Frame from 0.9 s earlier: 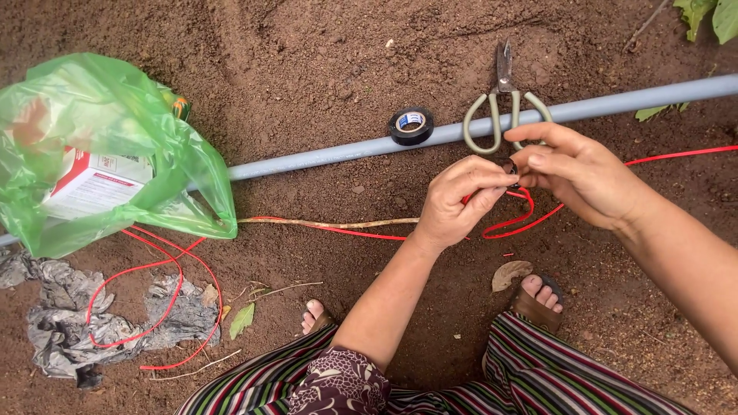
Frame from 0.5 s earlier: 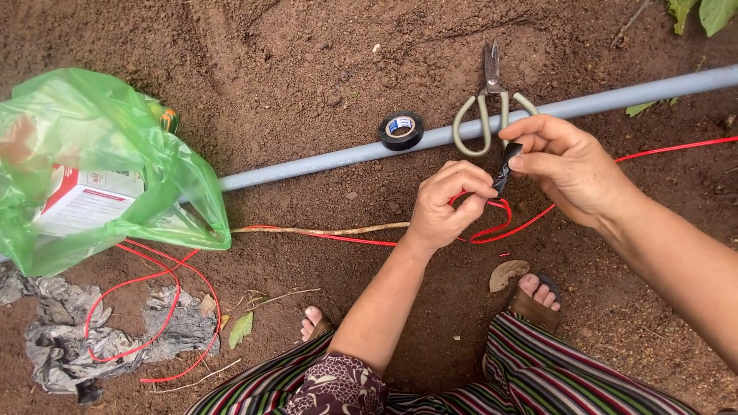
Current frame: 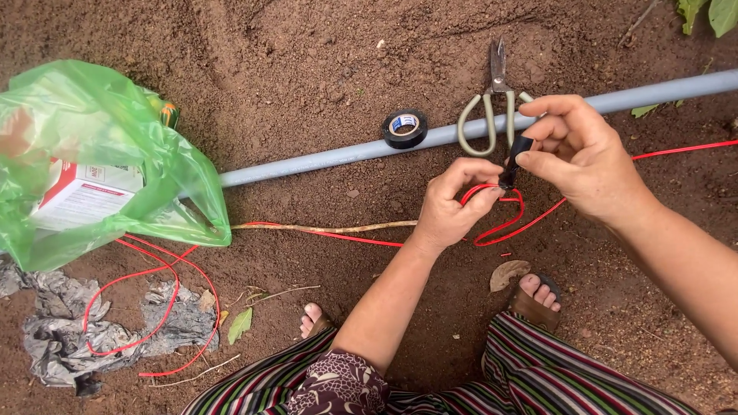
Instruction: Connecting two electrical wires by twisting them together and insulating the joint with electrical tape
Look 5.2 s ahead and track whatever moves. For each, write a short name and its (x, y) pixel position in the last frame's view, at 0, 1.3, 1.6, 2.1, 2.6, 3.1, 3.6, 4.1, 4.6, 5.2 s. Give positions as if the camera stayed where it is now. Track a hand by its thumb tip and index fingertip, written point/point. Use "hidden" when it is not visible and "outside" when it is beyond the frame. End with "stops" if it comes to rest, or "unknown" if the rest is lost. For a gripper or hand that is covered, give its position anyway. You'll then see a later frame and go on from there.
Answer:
red electrical wire: (494, 187) (480, 176) (482, 166) (492, 168) (501, 177) (489, 181) (512, 173) (515, 198) (526, 221) (525, 216)
strip of black tape: (514, 159) (500, 189) (505, 185) (509, 165) (508, 169) (506, 172) (505, 175) (507, 197) (518, 219) (529, 201)
left hand: (496, 197)/(493, 174) (492, 184)/(493, 170) (491, 177)/(492, 168) (510, 170)/(512, 162) (522, 174)/(519, 169) (516, 176)/(516, 167) (496, 170)/(499, 162) (497, 190)/(500, 183) (508, 211)/(509, 205) (510, 205)/(514, 195)
right hand: (526, 162)/(523, 113) (514, 195)/(499, 169) (532, 206)/(523, 148) (516, 179)/(516, 158) (519, 157)/(517, 137) (515, 171)/(513, 139) (524, 196)/(505, 149) (525, 193)/(509, 189) (534, 219)/(530, 216) (545, 203)/(545, 201)

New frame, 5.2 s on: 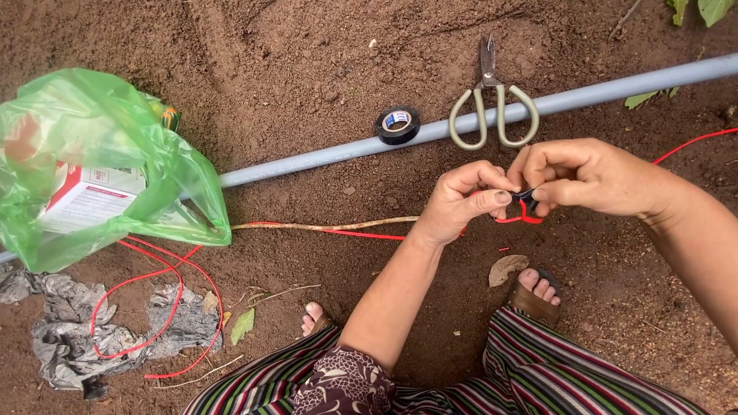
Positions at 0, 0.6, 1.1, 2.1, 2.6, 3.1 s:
red electrical wire: (522, 212) (511, 203) (506, 204) (494, 176) (502, 173) (506, 176)
strip of black tape: (526, 197) (534, 201) (525, 194) (508, 182) (522, 174) (523, 184)
left hand: (506, 201)/(510, 191) (515, 208)/(516, 202) (500, 186)/(513, 180) (496, 187)/(501, 165) (505, 182)/(506, 169) (512, 186)/(515, 169)
right hand: (543, 199)/(542, 197) (554, 197)/(563, 203) (511, 186)/(527, 184) (525, 184)/(520, 168) (538, 178)/(528, 163) (544, 186)/(534, 180)

